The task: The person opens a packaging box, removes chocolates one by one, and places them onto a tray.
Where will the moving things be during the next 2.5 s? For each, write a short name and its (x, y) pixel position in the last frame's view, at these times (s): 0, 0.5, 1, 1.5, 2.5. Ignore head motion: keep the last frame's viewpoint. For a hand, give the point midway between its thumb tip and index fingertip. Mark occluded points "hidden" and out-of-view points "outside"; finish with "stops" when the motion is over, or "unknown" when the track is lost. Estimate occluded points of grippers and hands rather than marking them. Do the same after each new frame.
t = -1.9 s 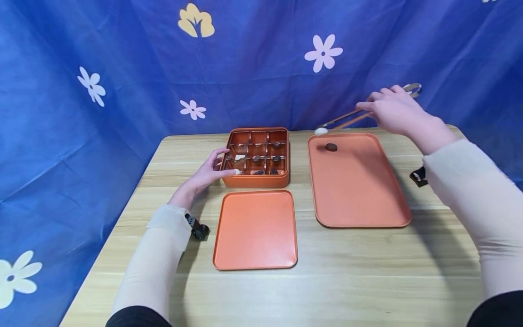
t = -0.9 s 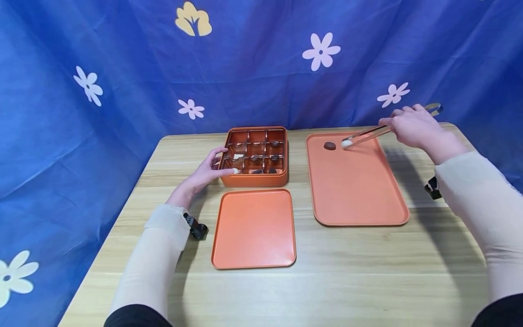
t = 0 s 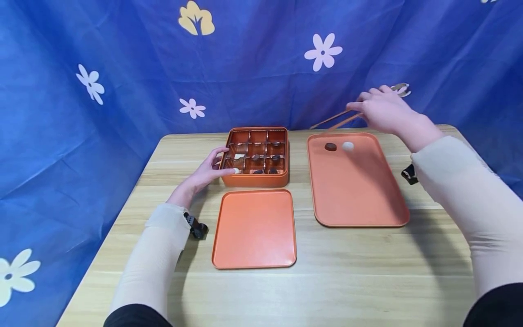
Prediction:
metal tongs: (350, 115) (312, 109) (294, 118) (289, 124) (304, 106)
round brown chocolate: (275, 144) (275, 144) (275, 144) (275, 143) (279, 129)
right hand: (341, 110) (301, 104) (283, 110) (279, 115) (295, 99)

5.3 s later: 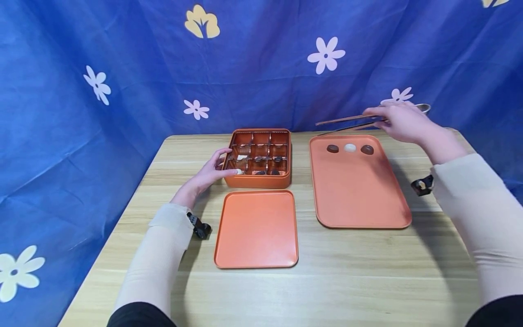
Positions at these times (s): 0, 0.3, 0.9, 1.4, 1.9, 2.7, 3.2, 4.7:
metal tongs: (364, 121) (332, 121) (273, 131) (264, 133) (258, 136) (259, 137) (260, 132) (368, 141)
rectangular white chocolate: (242, 158) (242, 158) (242, 158) (242, 158) (241, 157) (241, 157) (241, 155) (325, 154)
right hand: (357, 118) (324, 119) (269, 124) (254, 124) (248, 131) (249, 133) (250, 127) (361, 137)

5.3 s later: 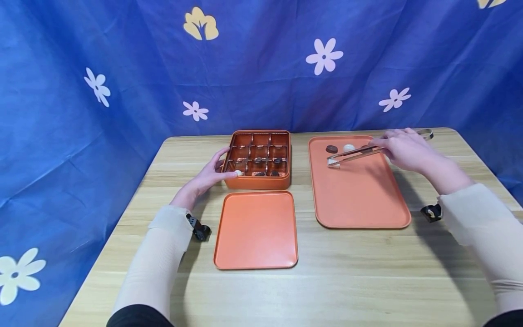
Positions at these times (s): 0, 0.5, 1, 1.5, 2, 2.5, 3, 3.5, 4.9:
metal tongs: (372, 148) (364, 137) (315, 127) (286, 134) (281, 135) (278, 136) (279, 135) (277, 136) (295, 124)
square brown chocolate: (258, 161) (258, 161) (258, 161) (258, 161) (258, 161) (258, 160) (258, 159) (258, 159) (266, 144)
right hand: (363, 147) (356, 135) (306, 125) (279, 128) (274, 126) (270, 127) (272, 126) (267, 128) (287, 119)

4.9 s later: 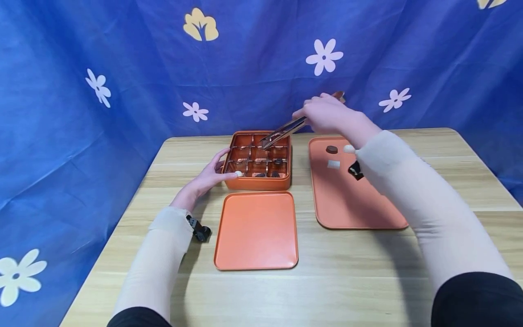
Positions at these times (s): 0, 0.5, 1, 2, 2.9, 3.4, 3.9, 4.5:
metal tongs: (295, 124) (348, 134) (391, 151) (379, 139) (310, 138) (301, 139) (294, 141) (295, 141)
square brown chocolate: (266, 144) (307, 150) (347, 162) (354, 167) stops
right hand: (287, 119) (340, 131) (384, 148) (370, 137) (304, 132) (295, 129) (283, 134) (286, 133)

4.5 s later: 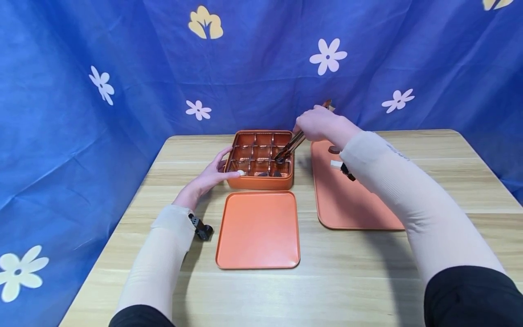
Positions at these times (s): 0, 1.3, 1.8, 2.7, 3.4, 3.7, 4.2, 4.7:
metal tongs: (297, 138) (354, 127) (399, 144) (419, 153) (331, 129) (294, 136) (265, 145) (256, 149)
square dark chocolate: (279, 159) (312, 145) (352, 153) (374, 166) stops
right hand: (289, 130) (345, 123) (391, 140) (409, 149) (322, 124) (285, 131) (255, 138) (244, 146)

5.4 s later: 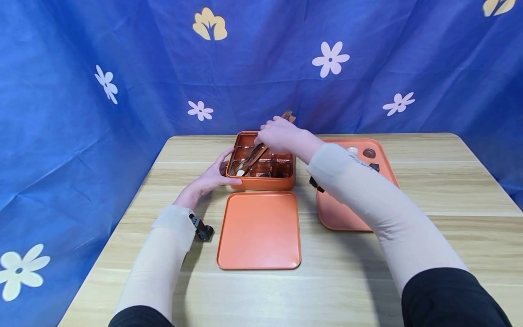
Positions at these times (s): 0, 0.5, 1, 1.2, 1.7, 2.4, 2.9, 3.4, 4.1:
metal tongs: (259, 150) (263, 146) (285, 133) (306, 130) (360, 152) (388, 175) (390, 171) (350, 145) (296, 147)
teardrop-shaped white chocolate: (240, 173) (239, 170) (250, 155) (266, 150) (313, 168) (340, 187) stops
right hand: (248, 145) (252, 139) (277, 126) (298, 124) (353, 149) (380, 174) (380, 169) (343, 143) (289, 140)

